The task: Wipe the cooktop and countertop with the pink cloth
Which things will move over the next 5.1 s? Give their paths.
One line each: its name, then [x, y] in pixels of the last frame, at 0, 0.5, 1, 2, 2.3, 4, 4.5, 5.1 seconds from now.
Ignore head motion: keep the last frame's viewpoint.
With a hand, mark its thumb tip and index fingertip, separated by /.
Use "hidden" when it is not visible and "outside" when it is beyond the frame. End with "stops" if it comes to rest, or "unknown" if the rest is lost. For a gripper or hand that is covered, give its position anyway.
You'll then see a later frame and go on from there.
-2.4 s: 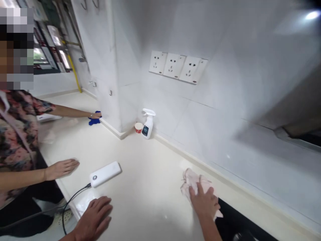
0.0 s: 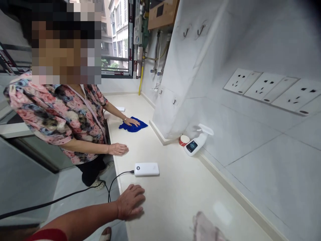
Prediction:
pink cloth: hidden [168, 199] [146, 193] outside outside outside outside outside
left hand: [142, 210]/[144, 201] [142, 210]/[144, 200] [138, 211]/[142, 198] [139, 202]/[143, 203] [142, 200]/[146, 200] [141, 202]/[145, 202] stops

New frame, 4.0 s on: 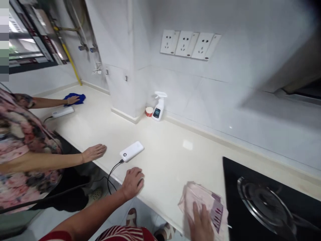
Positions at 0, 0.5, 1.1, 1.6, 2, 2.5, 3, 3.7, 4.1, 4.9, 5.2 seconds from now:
pink cloth: [203, 208] [195, 202] [185, 195] [164, 189] [203, 224] [208, 200] [209, 152] [203, 171] [197, 180] [187, 195] outside

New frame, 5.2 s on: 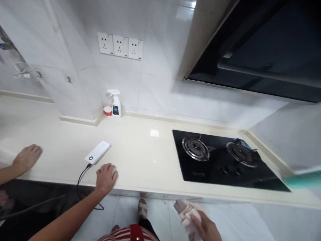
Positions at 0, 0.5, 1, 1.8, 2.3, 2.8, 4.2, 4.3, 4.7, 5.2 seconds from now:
pink cloth: [189, 220] outside [190, 215] [160, 181] [171, 163] hidden [161, 128] [154, 131] [128, 171] [168, 132]
right hand: [193, 217]/[191, 209] [227, 236]/[221, 235] unknown

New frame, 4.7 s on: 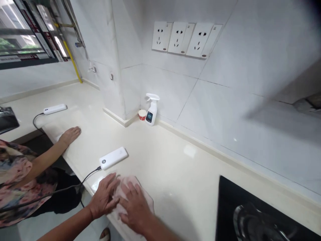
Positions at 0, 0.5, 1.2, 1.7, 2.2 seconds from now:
pink cloth: [131, 199] [211, 171] [130, 199] outside outside
left hand: [118, 196]/[119, 180] [118, 192]/[121, 183] [119, 194]/[122, 184] [118, 191]/[121, 186] [120, 191]/[122, 187]
right hand: [120, 214]/[118, 193] [204, 167]/[210, 163] [118, 213]/[124, 194] outside outside

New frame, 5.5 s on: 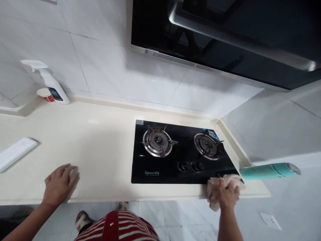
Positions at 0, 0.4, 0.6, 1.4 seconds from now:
pink cloth: hidden [199, 180] [164, 177] [135, 169]

